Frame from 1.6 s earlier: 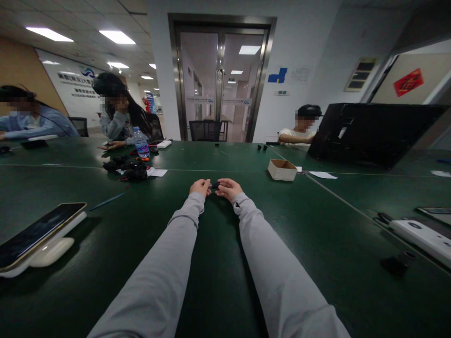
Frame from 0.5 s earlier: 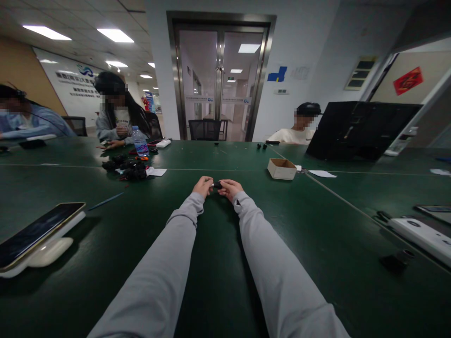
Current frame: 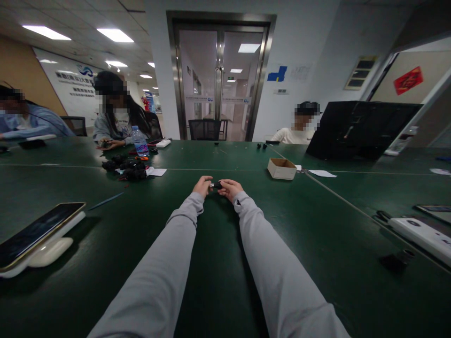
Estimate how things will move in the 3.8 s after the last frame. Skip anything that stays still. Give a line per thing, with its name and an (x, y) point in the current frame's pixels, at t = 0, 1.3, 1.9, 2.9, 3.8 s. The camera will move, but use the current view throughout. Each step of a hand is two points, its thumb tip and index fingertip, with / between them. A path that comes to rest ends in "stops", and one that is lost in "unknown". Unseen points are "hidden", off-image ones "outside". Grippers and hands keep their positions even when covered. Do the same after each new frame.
left hand: (210, 180)/(212, 179) (211, 180)/(212, 177) (213, 181)/(214, 180) (212, 180)/(212, 188) (212, 181)/(213, 184)

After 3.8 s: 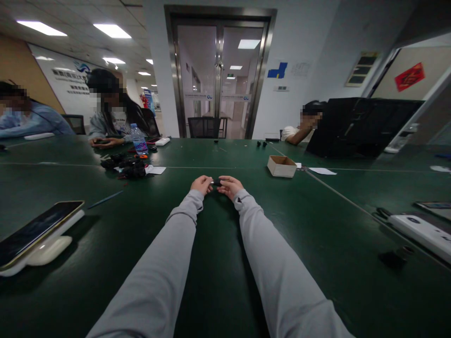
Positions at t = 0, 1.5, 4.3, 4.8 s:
small black cylindrical part with metal ring: (402, 253) (402, 253) (357, 231) (263, 198)
right hand: (219, 183)/(220, 178) (219, 183)/(220, 178) (348, 237)/(342, 228) (259, 202)/(258, 198)

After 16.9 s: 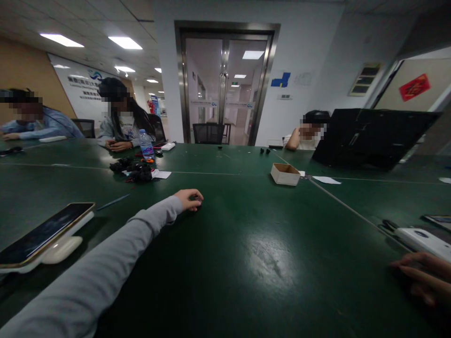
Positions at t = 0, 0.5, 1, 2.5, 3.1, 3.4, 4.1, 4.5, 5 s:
small black cylindrical part with metal ring: (198, 201) (215, 187) (218, 188) (222, 186) stops
left hand: (201, 205)/(202, 201) (215, 184)/(211, 184) unknown

